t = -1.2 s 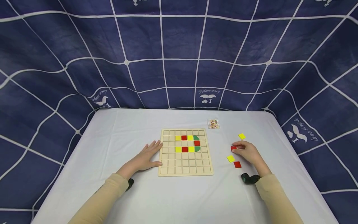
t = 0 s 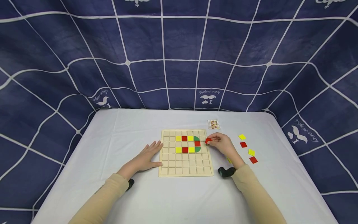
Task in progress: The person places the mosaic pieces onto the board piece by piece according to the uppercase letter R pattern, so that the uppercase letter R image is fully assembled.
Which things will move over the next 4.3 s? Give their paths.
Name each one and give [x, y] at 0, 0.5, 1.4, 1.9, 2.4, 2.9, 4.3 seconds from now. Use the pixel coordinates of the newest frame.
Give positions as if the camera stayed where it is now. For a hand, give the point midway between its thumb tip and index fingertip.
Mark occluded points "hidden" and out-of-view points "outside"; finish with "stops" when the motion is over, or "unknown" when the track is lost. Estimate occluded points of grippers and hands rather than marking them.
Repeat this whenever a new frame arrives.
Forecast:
red square tile: [208, 141] [187, 141] [178, 144] stops
red square tile: [243, 144] [243, 144] [243, 144] [243, 144] [243, 144] hidden [237, 138]
right hand: [207, 142] [185, 143] [176, 144] [177, 145] [195, 135] [231, 134] [236, 141]

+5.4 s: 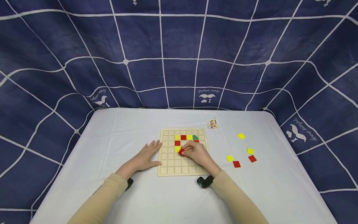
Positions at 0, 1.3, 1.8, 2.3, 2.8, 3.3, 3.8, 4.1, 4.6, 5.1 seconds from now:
yellow square tile: [230, 158] [230, 158] [230, 158] [230, 158] [228, 157] [219, 154] [190, 155] [179, 160] stops
right hand: [180, 153] [185, 152] [219, 151] [229, 160] [228, 160] [218, 156] [189, 158] [178, 160] [175, 163] [184, 158]

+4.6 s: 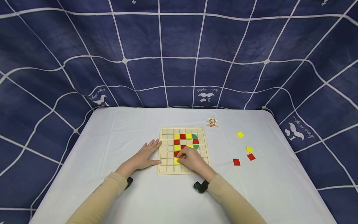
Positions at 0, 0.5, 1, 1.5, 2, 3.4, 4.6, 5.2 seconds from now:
red square tile: [237, 162] [237, 162] [237, 162] [237, 162] [236, 160] [178, 166] stops
right hand: [175, 162] [183, 157] [222, 150] [234, 163] [233, 164] [176, 167] [215, 143] [246, 146]

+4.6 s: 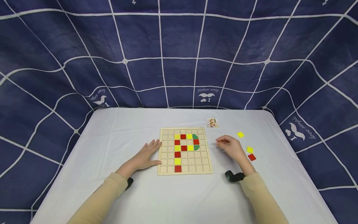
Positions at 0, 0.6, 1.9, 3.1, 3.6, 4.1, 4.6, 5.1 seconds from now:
yellow square tile: [250, 149] [249, 150] [223, 144] [184, 154] stops
right hand: [215, 144] [247, 147] [223, 145] [181, 155] [187, 152] [228, 146] [249, 157] [248, 157]

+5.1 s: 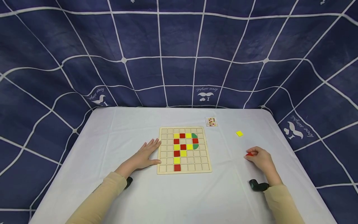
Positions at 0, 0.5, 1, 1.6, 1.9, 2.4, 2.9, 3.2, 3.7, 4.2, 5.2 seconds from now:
red square tile: [249, 154] [224, 150] [198, 156] [191, 160] stops
yellow square tile: [239, 133] [239, 133] [239, 133] [239, 133] [239, 133] [239, 133] [239, 133] [240, 133] [240, 134] [224, 135] [199, 165]
right hand: [247, 156] [223, 152] [196, 158] [189, 160] [188, 161] [211, 141] [240, 132] [240, 134] [240, 136] [223, 137] [198, 167]

